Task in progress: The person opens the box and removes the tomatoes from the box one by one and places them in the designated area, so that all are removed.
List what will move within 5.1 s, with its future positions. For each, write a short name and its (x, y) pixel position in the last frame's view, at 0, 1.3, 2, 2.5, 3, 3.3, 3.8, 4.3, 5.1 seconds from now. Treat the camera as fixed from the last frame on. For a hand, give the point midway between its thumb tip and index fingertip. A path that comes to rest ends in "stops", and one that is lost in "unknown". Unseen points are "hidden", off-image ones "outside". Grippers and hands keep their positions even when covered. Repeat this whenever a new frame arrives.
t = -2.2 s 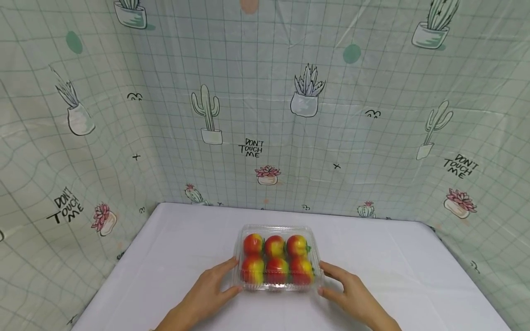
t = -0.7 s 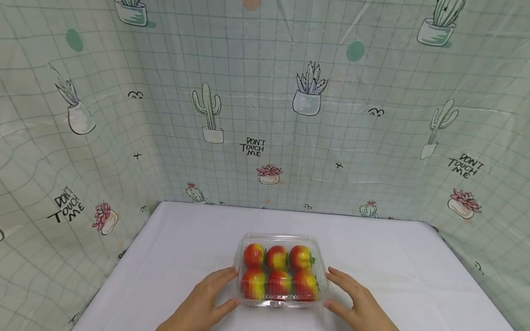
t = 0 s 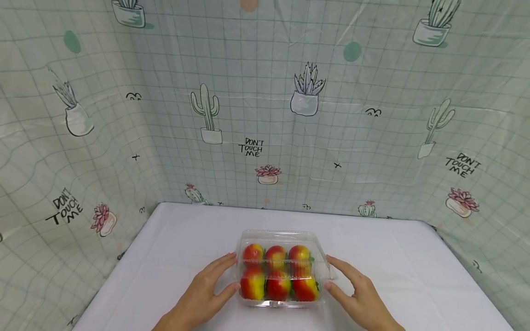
clear plastic clamshell box: (280, 269) (279, 263) (279, 256) (279, 254) (279, 251) (279, 252) (279, 254) (279, 258) (279, 262)
left hand: (242, 269) (245, 236) (245, 215) (245, 208) (246, 205) (247, 207) (249, 216) (251, 223) (251, 229)
right hand: (327, 267) (328, 237) (325, 215) (321, 208) (318, 205) (315, 207) (312, 214) (310, 220) (312, 226)

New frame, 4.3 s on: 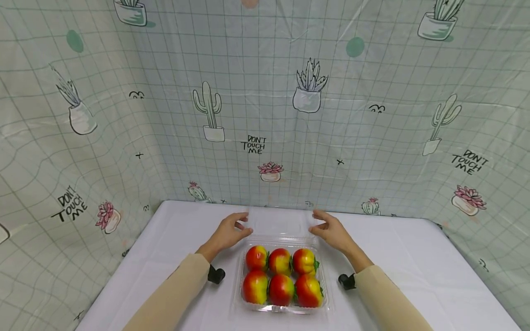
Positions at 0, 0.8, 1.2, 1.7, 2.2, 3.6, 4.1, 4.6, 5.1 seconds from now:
left hand: (253, 221) (254, 227) (251, 229) (250, 234) (254, 242) (267, 253) stops
right hand: (313, 218) (315, 224) (318, 229) (319, 235) (322, 247) (320, 279) (320, 280) unknown

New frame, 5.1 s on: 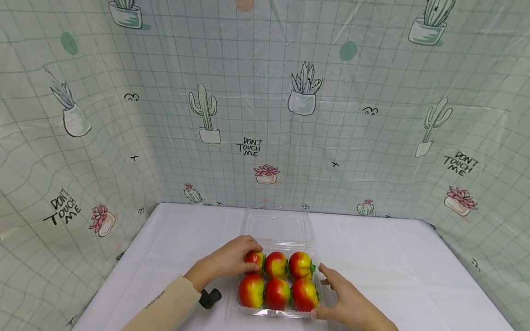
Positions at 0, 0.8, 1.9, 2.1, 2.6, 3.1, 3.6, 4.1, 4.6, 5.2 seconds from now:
red and yellow tomato: (253, 262) (254, 262) (254, 260) (252, 258) (251, 258) (250, 259) (248, 253) (244, 252) (238, 246) (225, 242)
left hand: (264, 258) (267, 262) (265, 255) (263, 253) (260, 254) (260, 257) (257, 250) (252, 249) (243, 243) (227, 237)

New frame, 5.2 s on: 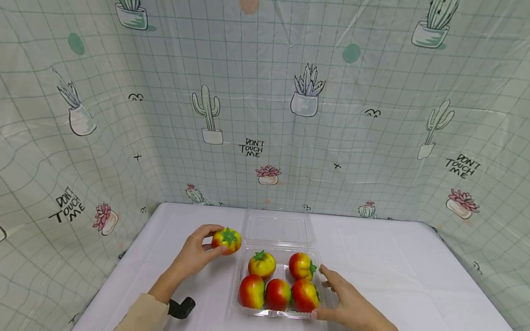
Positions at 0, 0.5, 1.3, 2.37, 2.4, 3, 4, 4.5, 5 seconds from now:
left hand: (229, 237) (225, 237) (224, 241) (223, 242) (223, 242) (220, 244) (220, 245) (237, 254) (256, 274)

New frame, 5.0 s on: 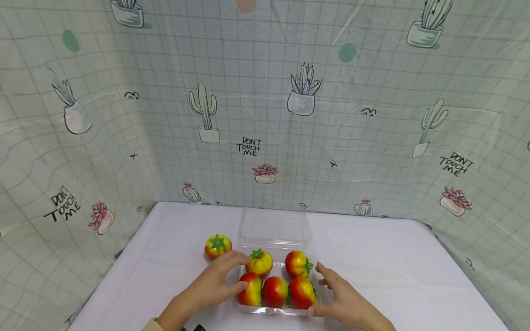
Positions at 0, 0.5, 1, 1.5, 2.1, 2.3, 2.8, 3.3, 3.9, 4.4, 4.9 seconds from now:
left hand: (253, 272) (257, 282) (258, 285) (261, 285) (262, 286) (262, 287) (262, 288) (263, 287) (261, 286) (259, 282) (256, 279)

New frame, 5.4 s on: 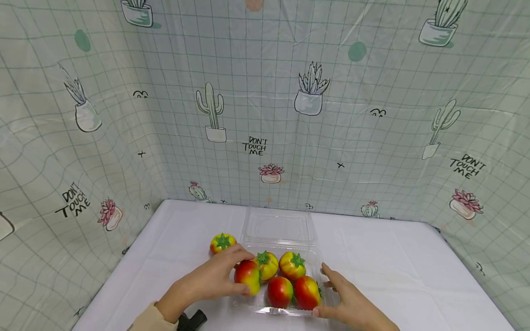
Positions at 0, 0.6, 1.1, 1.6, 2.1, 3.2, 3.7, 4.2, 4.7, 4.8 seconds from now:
red and yellow tomato: (248, 278) (245, 274) (244, 272) (243, 268) (238, 263) (218, 252) (212, 249) (206, 244) (202, 243) (201, 242)
left hand: (257, 272) (252, 272) (251, 269) (248, 264) (241, 261) (222, 251) (215, 247) (209, 244) (203, 243) (202, 242)

